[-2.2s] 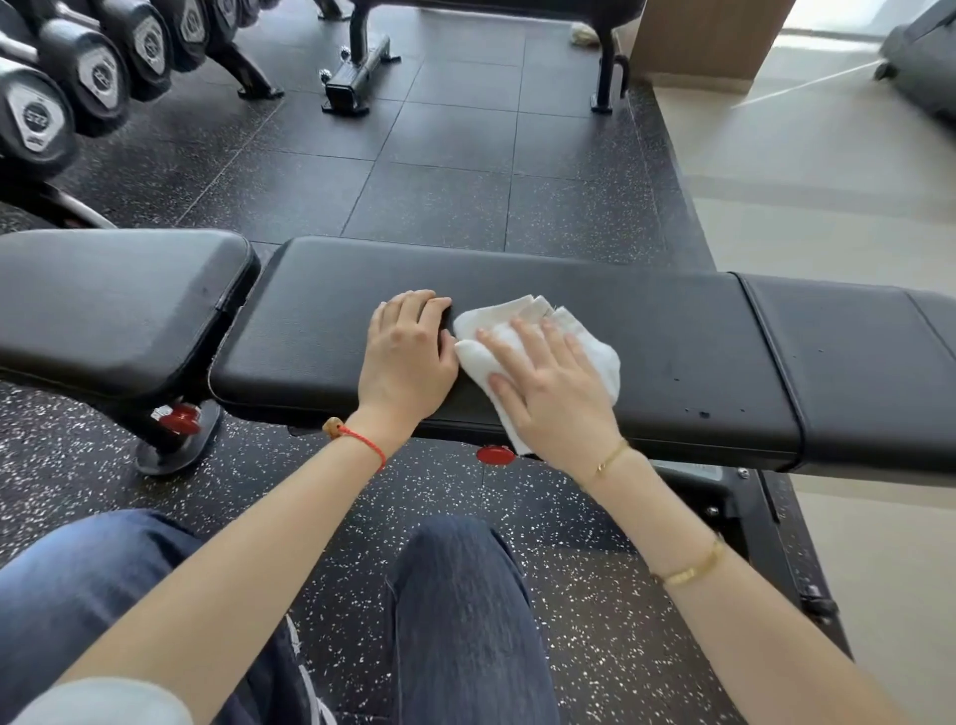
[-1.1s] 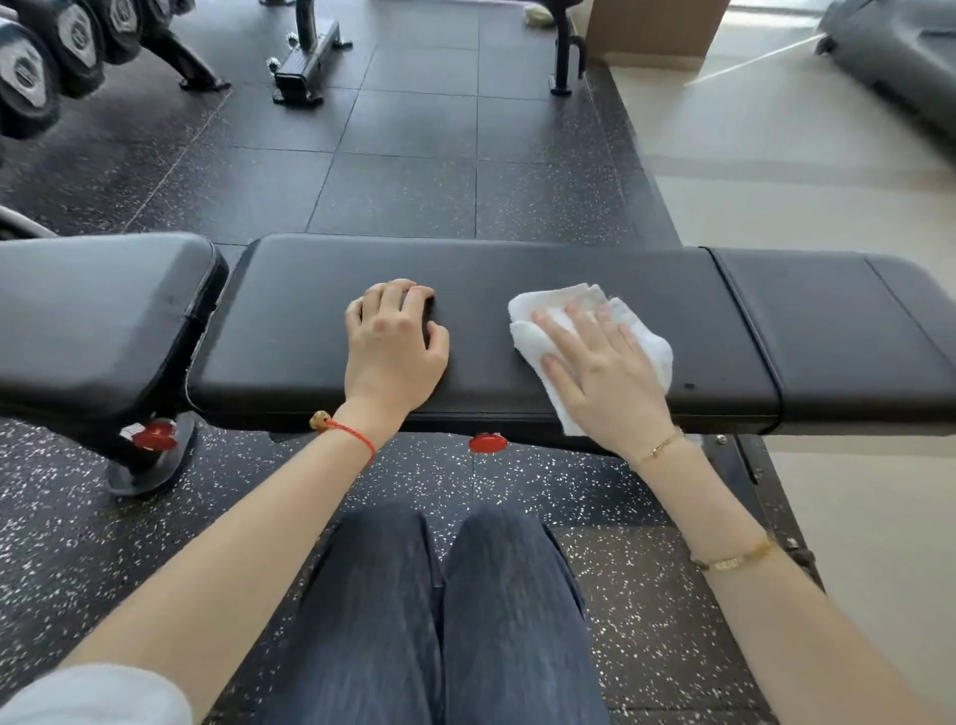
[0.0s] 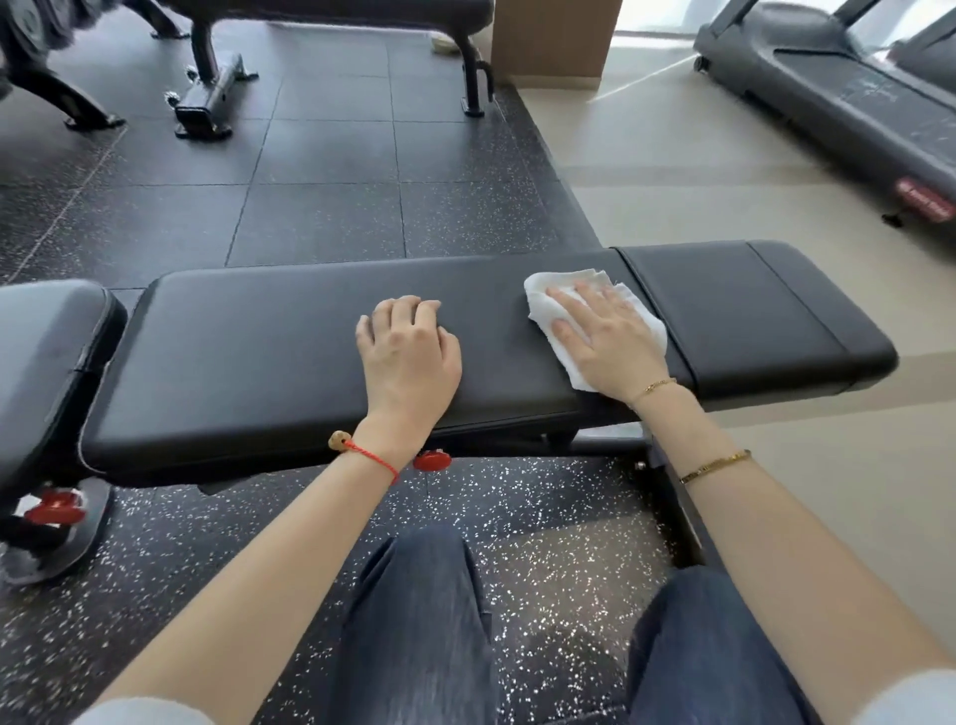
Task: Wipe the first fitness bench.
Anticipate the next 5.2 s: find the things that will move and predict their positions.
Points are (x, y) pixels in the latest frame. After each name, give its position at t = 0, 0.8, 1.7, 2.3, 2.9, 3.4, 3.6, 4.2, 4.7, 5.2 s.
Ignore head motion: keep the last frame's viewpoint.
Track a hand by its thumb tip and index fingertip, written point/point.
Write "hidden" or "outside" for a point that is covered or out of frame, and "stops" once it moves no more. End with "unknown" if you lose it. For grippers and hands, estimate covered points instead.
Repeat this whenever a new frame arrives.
folded white cloth: (593, 323) (670, 290) (642, 310) (658, 329) (685, 340) (646, 305) (638, 298) (641, 317) (644, 313) (633, 296)
left hand: (437, 331)/(432, 305) (553, 333)/(535, 307) (547, 334)/(532, 303) (548, 332)/(533, 302) (540, 337)/(531, 303) (540, 337)/(530, 302) (541, 336)/(532, 302) (546, 335)/(529, 304) (571, 332)/(530, 304) (562, 332)/(530, 304)
right hand: (563, 321)/(556, 288) (649, 290)/(633, 269) (625, 325)/(596, 297) (641, 345)/(611, 314) (668, 350)/(637, 323) (626, 316)/(600, 288) (613, 308)/(589, 279) (619, 332)/(591, 301) (621, 325)/(594, 295) (610, 305)/(589, 278)

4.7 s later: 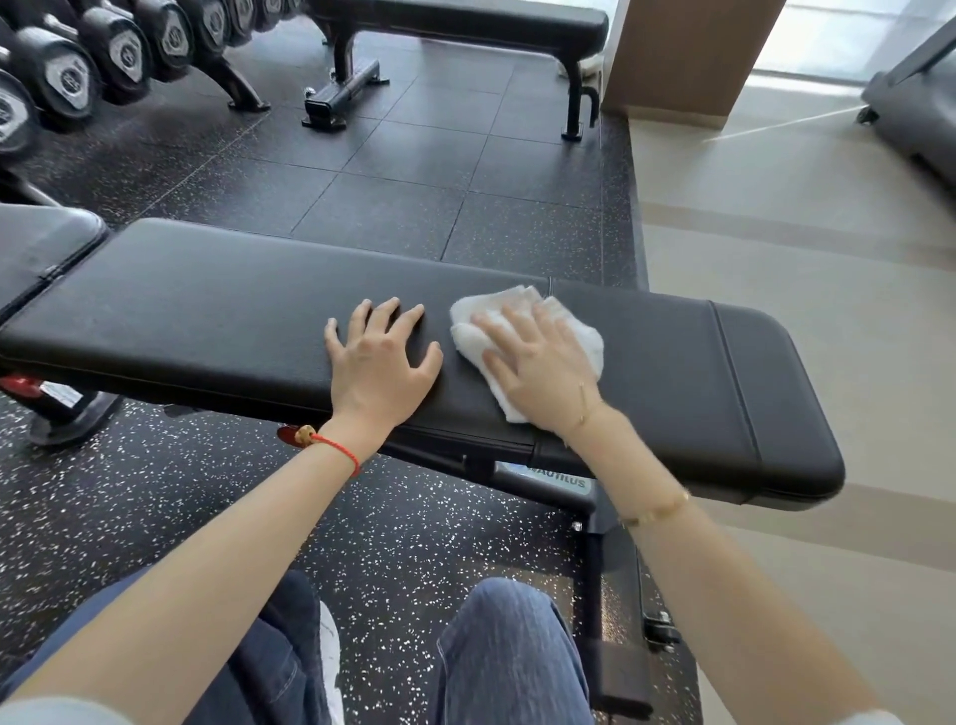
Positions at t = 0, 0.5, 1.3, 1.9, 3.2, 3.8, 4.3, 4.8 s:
folded white cloth: (526, 345) (528, 327) (594, 387) (632, 372) (716, 327) (676, 316) (732, 332) (776, 380)
left hand: (433, 344)/(416, 309) (432, 343)/(416, 309) (432, 344)/(415, 309) (432, 344)/(415, 308) (506, 353)/(490, 314) stops
right hand: (489, 350)/(480, 314) (492, 328)/(489, 297) (567, 387)/(559, 356) (608, 369)/(604, 337) (689, 312)/(678, 307) (643, 298)/(641, 305) (693, 320)/(693, 304) (741, 372)/(734, 343)

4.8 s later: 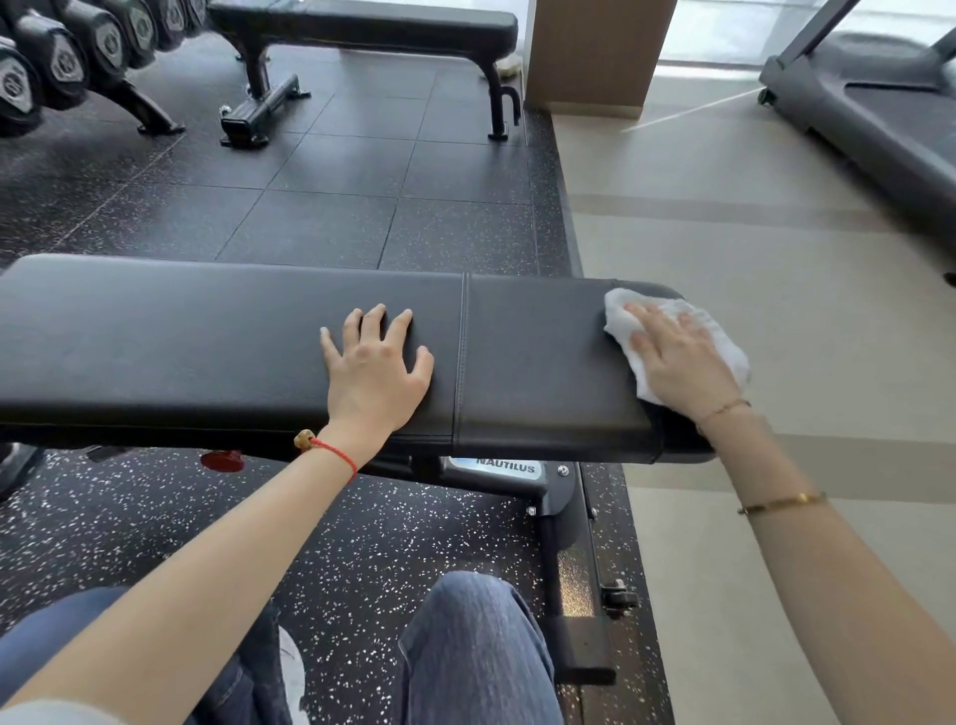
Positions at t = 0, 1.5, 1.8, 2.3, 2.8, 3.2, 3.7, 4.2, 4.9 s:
folded white cloth: (674, 342) (508, 350) (651, 308) (648, 300) (659, 341) (526, 370) (463, 332) (452, 304) (401, 348)
left hand: (419, 348)/(402, 312) (419, 346)/(401, 312) (417, 346)/(402, 311) (419, 347)/(403, 311) (420, 347)/(402, 311) (417, 347)/(401, 311) (303, 340)/(292, 313) stops
right hand: (642, 339)/(636, 313) (472, 365)/(461, 333) (615, 292)/(612, 283) (612, 290)/(608, 270) (617, 333)/(612, 304) (487, 387)/(472, 350) (420, 342)/(417, 313) (411, 306)/(406, 279) (364, 369)/(346, 336)

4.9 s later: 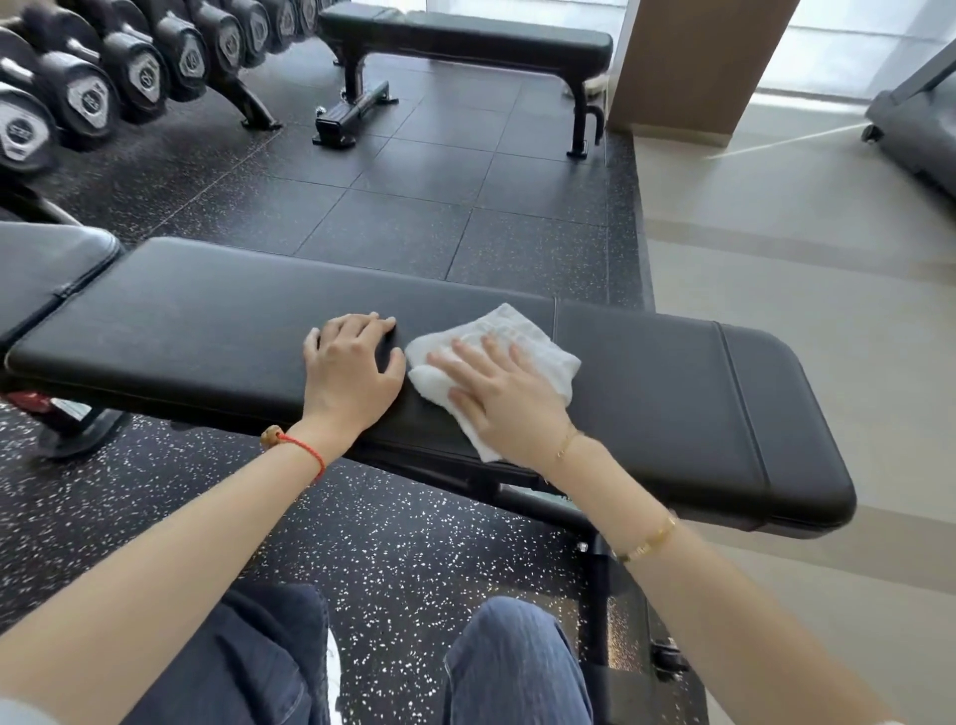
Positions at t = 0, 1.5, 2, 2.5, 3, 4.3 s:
folded white cloth: (493, 372) (529, 323) (596, 340) (668, 416) (583, 387) (518, 354)
left hand: (394, 349)/(389, 322) (325, 341)/(323, 311) (389, 351)/(395, 322) (455, 370)/(460, 344) (455, 375)/(461, 349) (417, 335)/(433, 315)
right hand: (456, 389)/(439, 353) (488, 323)/(487, 297) (556, 338)/(555, 309) (625, 413)/(618, 371) (539, 389)/(534, 350) (551, 327)/(550, 338)

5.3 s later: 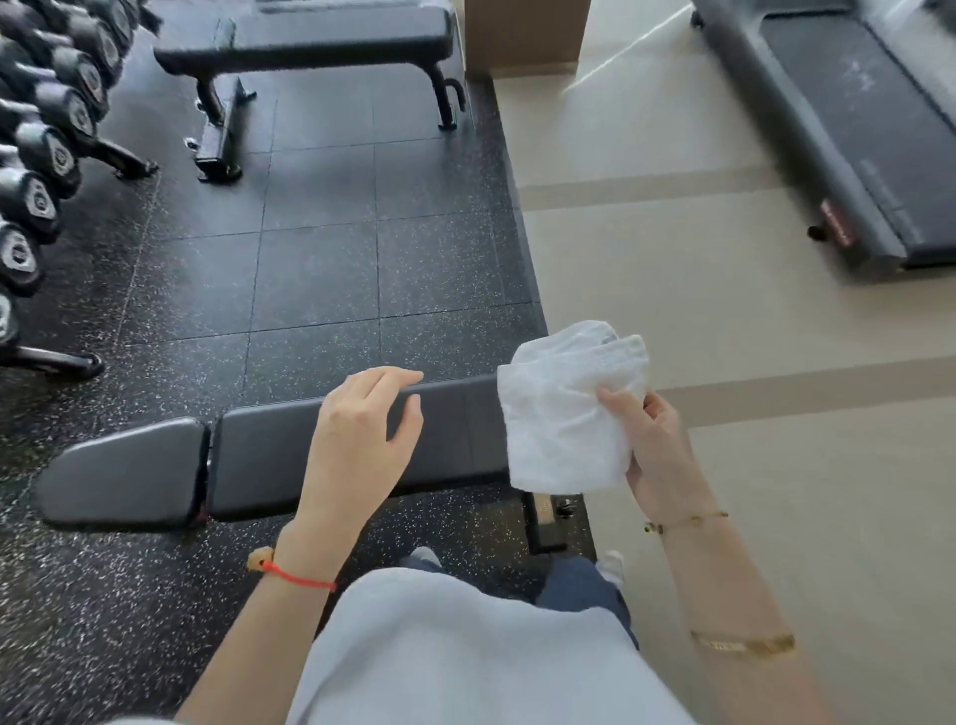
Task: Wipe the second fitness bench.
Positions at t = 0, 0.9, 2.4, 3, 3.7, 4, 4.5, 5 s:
folded white cloth: (571, 408) (886, 309) outside outside outside outside (412, 3) (419, 18)
left hand: (409, 401)/(417, 381) (759, 289)/(757, 276) outside outside outside outside (381, 1)/(382, 0) (386, 21)/(385, 16)
right hand: (597, 394)/(591, 384) (921, 289)/(892, 286) outside outside outside outside outside (408, 25)/(405, 14)

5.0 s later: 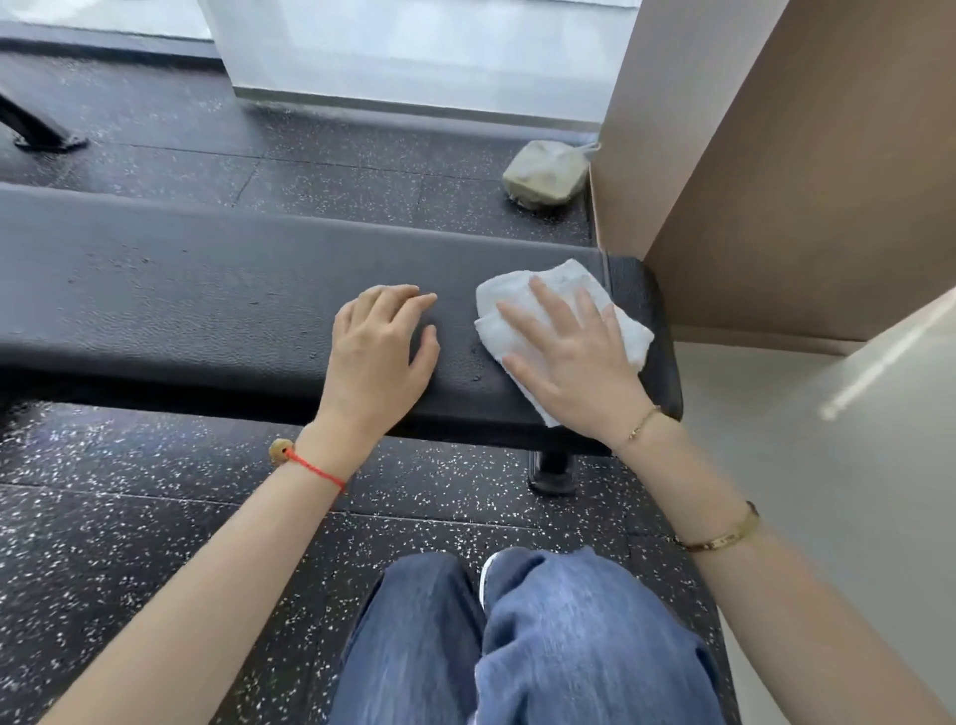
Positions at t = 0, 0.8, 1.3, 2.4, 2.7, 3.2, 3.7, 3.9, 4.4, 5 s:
folded white cloth: (560, 335) (607, 293) (608, 284) (451, 296) (503, 296) (435, 321) (408, 356) (388, 297) (356, 277) (513, 324)
left hand: (424, 329)/(423, 300) (415, 332)/(417, 302) (415, 331)/(419, 302) (256, 295)/(263, 267) (239, 300)/(251, 278) stops
right hand: (511, 356)/(505, 305) (560, 292)/(553, 262) (566, 281)/(559, 252) (409, 312)/(395, 274) (464, 306)/(452, 269) (403, 345)/(380, 303) (388, 394)/(355, 360) (342, 319)/(323, 282) (311, 296)/(297, 262) (477, 340)/(458, 300)

